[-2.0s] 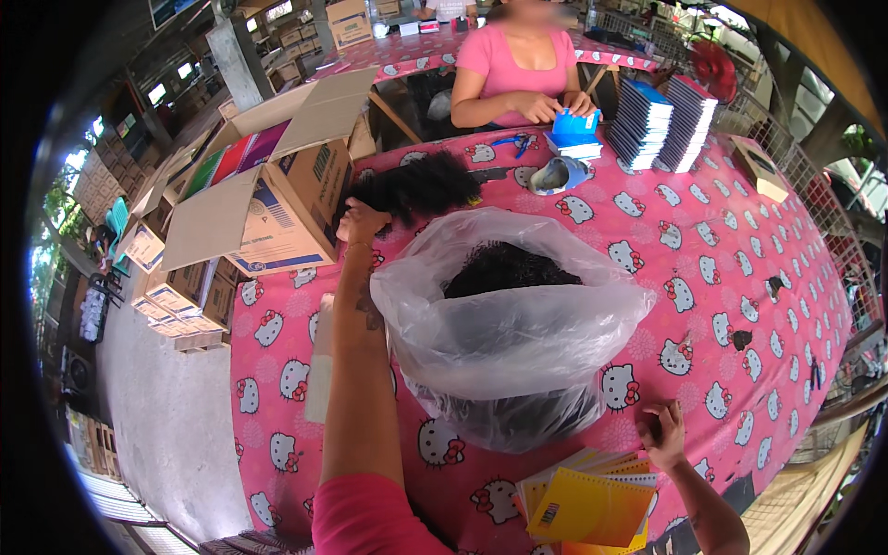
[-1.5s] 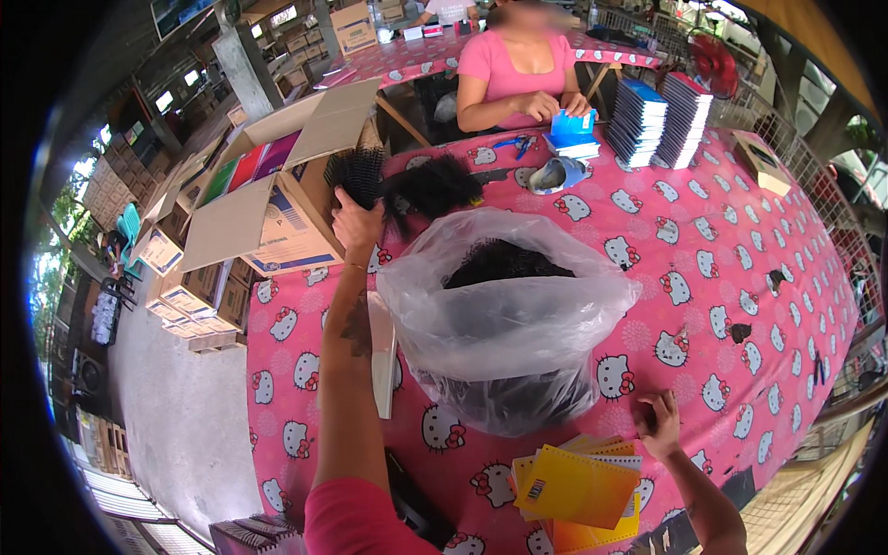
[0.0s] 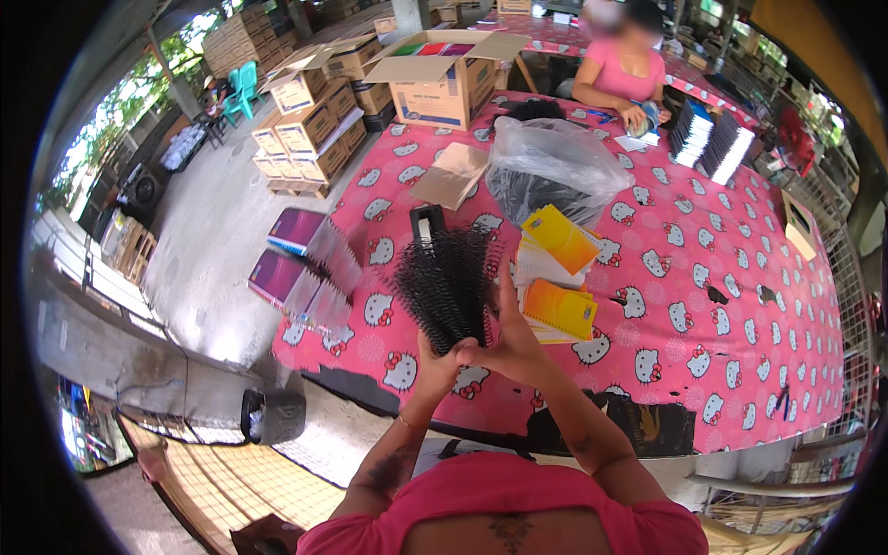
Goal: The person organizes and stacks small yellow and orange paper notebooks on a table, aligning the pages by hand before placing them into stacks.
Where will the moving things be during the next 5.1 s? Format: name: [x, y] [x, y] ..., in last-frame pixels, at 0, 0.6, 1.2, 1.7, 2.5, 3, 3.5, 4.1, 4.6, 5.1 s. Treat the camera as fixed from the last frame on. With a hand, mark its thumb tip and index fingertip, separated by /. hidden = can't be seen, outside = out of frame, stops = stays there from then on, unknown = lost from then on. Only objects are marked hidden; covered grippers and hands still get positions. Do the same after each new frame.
bundle of black spiral coils: [447, 289] [460, 341] [439, 321] [425, 324] [444, 290] [432, 297] stops
teal plastic stool: hidden hidden hidden hidden hidden hidden hidden [606, 479] [535, 506] [533, 494]
left hand: [470, 337]/[451, 309] [496, 381]/[482, 354] [465, 314]/[485, 306] [432, 286]/[398, 256] [449, 314]/[441, 277] [540, 451]/[564, 428] [538, 453]/[561, 433] [549, 455]/[574, 437] stops
right hand: [449, 360]/[501, 255] [457, 411]/[497, 302] [452, 343]/[429, 301] [443, 353]/[417, 308] [514, 422]/[513, 412] [641, 436]/[635, 428] [642, 423]/[632, 412] [604, 506]/[591, 500] [551, 514]/[559, 518] [547, 506]/[553, 511]

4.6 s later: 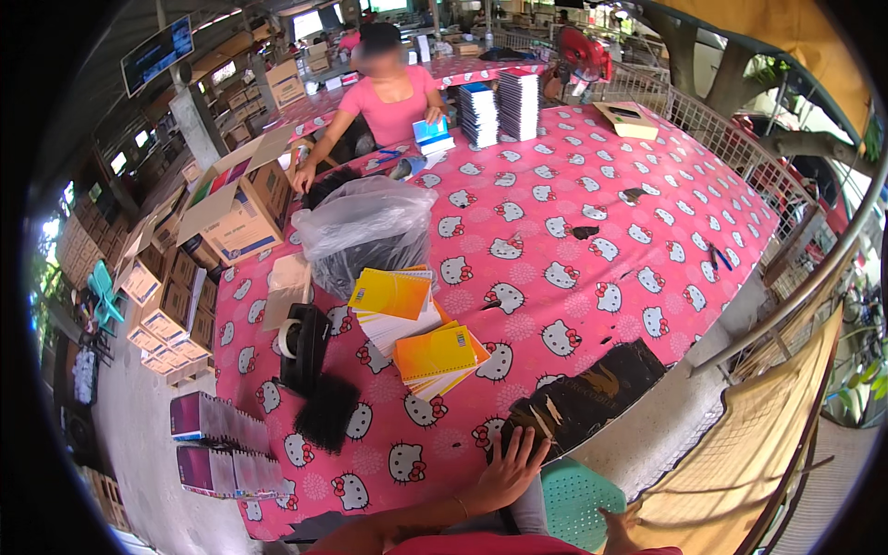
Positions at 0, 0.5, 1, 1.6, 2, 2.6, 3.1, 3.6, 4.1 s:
yellow-orange notebook: hidden hidden hidden hidden hidden [429, 347] [429, 347] [432, 349] [441, 364]
left hand: [541, 470]/[547, 441] [541, 470]/[547, 441] [541, 465]/[531, 428] [546, 470]/[536, 433] [544, 467]/[532, 430] [452, 436]/[437, 422] [380, 387]/[382, 374] [398, 365]/[395, 353] [443, 380]/[446, 363]
right hand: [596, 501]/[608, 497] [587, 498]/[596, 496] [595, 484]/[600, 478] [585, 476]/[590, 469] [580, 474]/[584, 467] [567, 476]/[568, 473] [488, 323]/[476, 321] [470, 342]/[454, 336] [508, 354]/[498, 332]

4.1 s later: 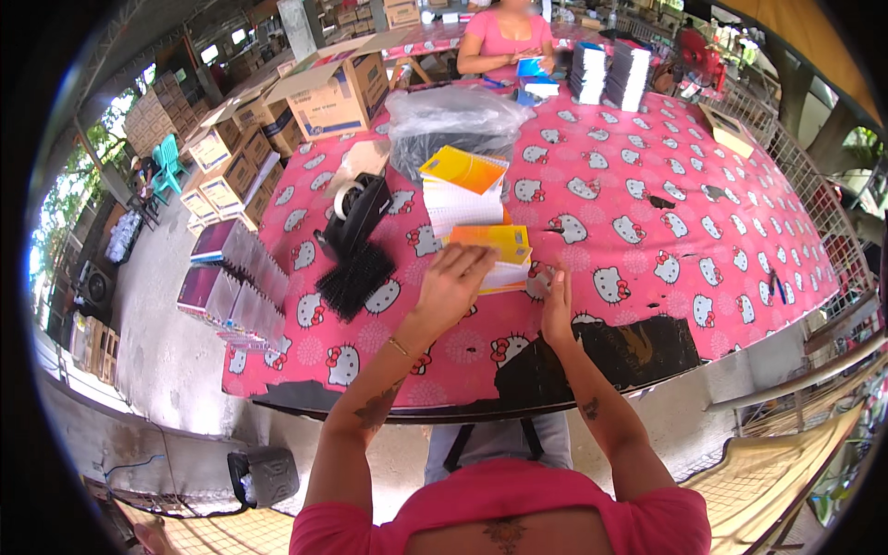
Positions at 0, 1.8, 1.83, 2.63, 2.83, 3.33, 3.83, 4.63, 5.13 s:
yellow-orange notebook: [490, 243] [490, 340] [490, 340] [487, 348] [485, 352] [475, 361] stops
single black spiral coil: hidden [402, 299] [409, 316] [422, 341] [417, 344] [397, 339] [410, 352] [426, 357] [426, 340]
left hand: [484, 271]/[494, 252] [414, 317]/[410, 303] [420, 324]/[417, 310] [442, 346]/[441, 331] [444, 350]/[444, 336] [473, 379]/[435, 336] [476, 372]/[442, 333] [456, 361]/[452, 351] [476, 376]/[449, 337]
right hand: [556, 275]/[552, 255] [505, 344]/[497, 330] [505, 344]/[497, 331] [503, 350]/[494, 340] [500, 355]/[491, 344] [489, 358]/[483, 346] [484, 360]/[477, 348] stops

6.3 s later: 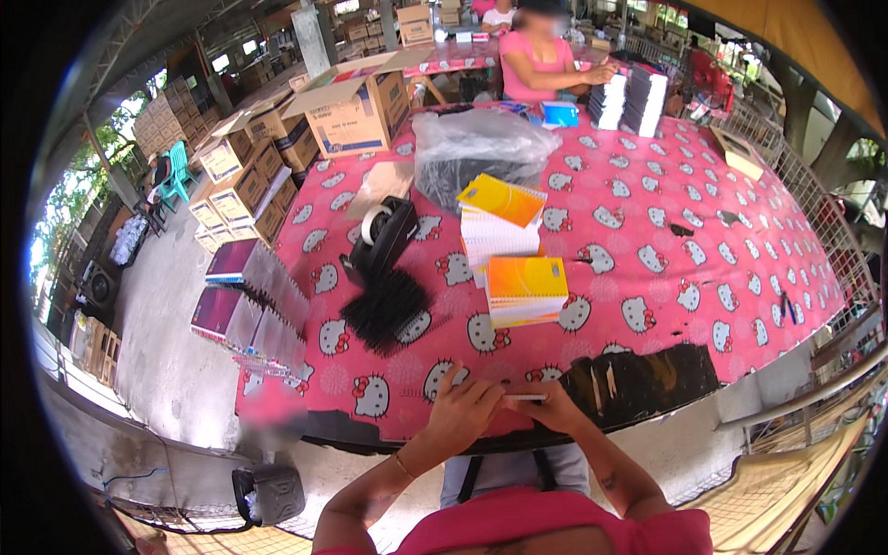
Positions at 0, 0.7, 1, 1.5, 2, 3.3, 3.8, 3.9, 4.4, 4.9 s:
yellow-orange notebook: [505, 397] [484, 372] [481, 378] [488, 378] [485, 380] [484, 381] [467, 370] [466, 371] [478, 372] [483, 378]
single black spiral coil: [472, 393] [450, 360] [458, 371] [464, 376] [463, 378] [446, 376] [454, 358] [456, 361] [464, 367] [486, 372]
left hand: [501, 401]/[499, 393] [518, 402]/[480, 357] [510, 397]/[479, 356] [488, 378]/[487, 370] [483, 386]/[479, 373] [489, 393]/[478, 360] [520, 412]/[494, 368] [519, 406]/[495, 361] [502, 373]/[501, 358] [499, 379]/[498, 364]
right hand: [512, 404]/[504, 390] [494, 388]/[486, 374] [493, 384]/[484, 369] [493, 384]/[486, 372] [493, 389]/[488, 368] [498, 388]/[492, 372] [495, 377]/[494, 368] [496, 375]/[495, 365] [508, 378]/[503, 364] [517, 372]/[514, 367]

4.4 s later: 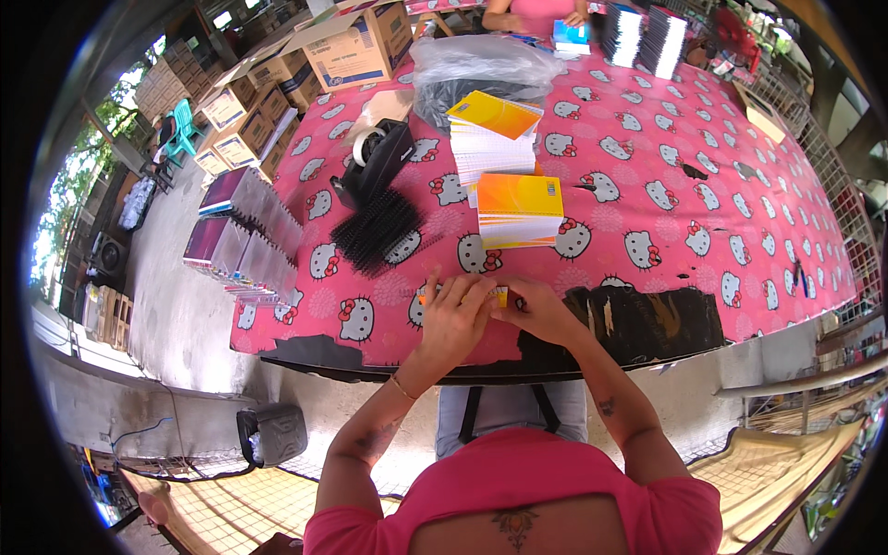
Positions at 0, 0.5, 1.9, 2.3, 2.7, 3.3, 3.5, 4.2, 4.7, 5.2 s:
yellow-orange notebook: [469, 297] [475, 304] [649, 257] stops
yellow-orange notebook: hidden [522, 194] [522, 194] [533, 193] [546, 280] [519, 300] stops
single black spiral coil: [452, 290] [477, 297] [666, 264] [673, 266] stops
single black spiral coil: hidden hidden hidden hidden hidden [422, 243] [432, 256] [451, 283] [453, 264] [480, 273]
left hand: [491, 298]/[490, 281] [488, 304]/[487, 288] [658, 289]/[658, 260] [549, 228]/[551, 204] [518, 279]/[529, 254] [436, 251]/[436, 235] [447, 267]/[450, 253] [467, 285]/[463, 280] [503, 315]/[478, 268] [508, 319]/[479, 262]
right hand: [499, 305]/[495, 290] [508, 298]/[506, 293] [734, 322]/[747, 311] [642, 252]/[621, 226] [554, 279]/[569, 243] [529, 302]/[532, 289] [525, 303]/[520, 290] [528, 301]/[520, 290] [522, 299]/[521, 283] [518, 300]/[513, 283]

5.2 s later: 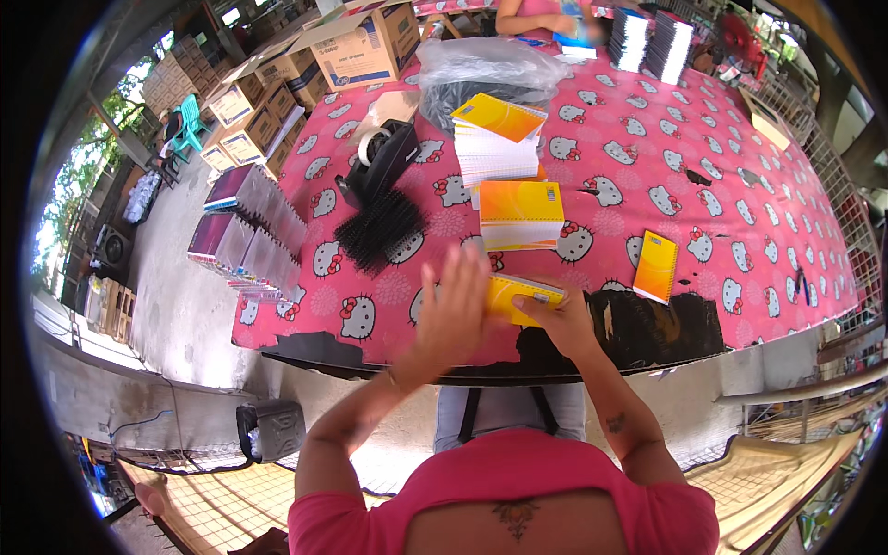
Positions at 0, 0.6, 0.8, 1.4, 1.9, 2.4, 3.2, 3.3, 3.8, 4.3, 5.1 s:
yellow-orange notebook: [522, 300] [503, 293] [510, 295] [493, 301] [487, 304] [500, 308] [619, 258] [659, 250] [654, 265] stops
yellow-orange notebook: hidden hidden hidden [520, 200] [520, 200] [520, 200] [520, 199] [519, 200] [530, 296] [514, 295] [516, 296]
single black spiral coil: [480, 275] [491, 278] [497, 290] [492, 296] [489, 299] [501, 299] [629, 253] [642, 248] [636, 258] stops
single black spiral coil: hidden hidden hidden hidden hidden hidden hidden hidden hidden [418, 237] [444, 290]
left hand: [507, 321]/[479, 264] [529, 343]/[510, 288] [505, 310]/[501, 267] [531, 330]/[509, 274] [530, 338]/[512, 283] [513, 304]/[515, 292] [532, 237]/[538, 215] [514, 231]/[524, 213] [477, 263]/[473, 252] [432, 261]/[430, 247] [460, 293]/[457, 280]
right hand: [516, 302]/[512, 285] [514, 298]/[507, 281] [507, 302]/[500, 288] [502, 311]/[496, 300] [502, 312]/[495, 297] [534, 307]/[525, 293] [624, 288]/[622, 263] [643, 283]/[650, 251] [540, 306]/[549, 282] [524, 303]/[517, 289] [526, 301]/[517, 288]

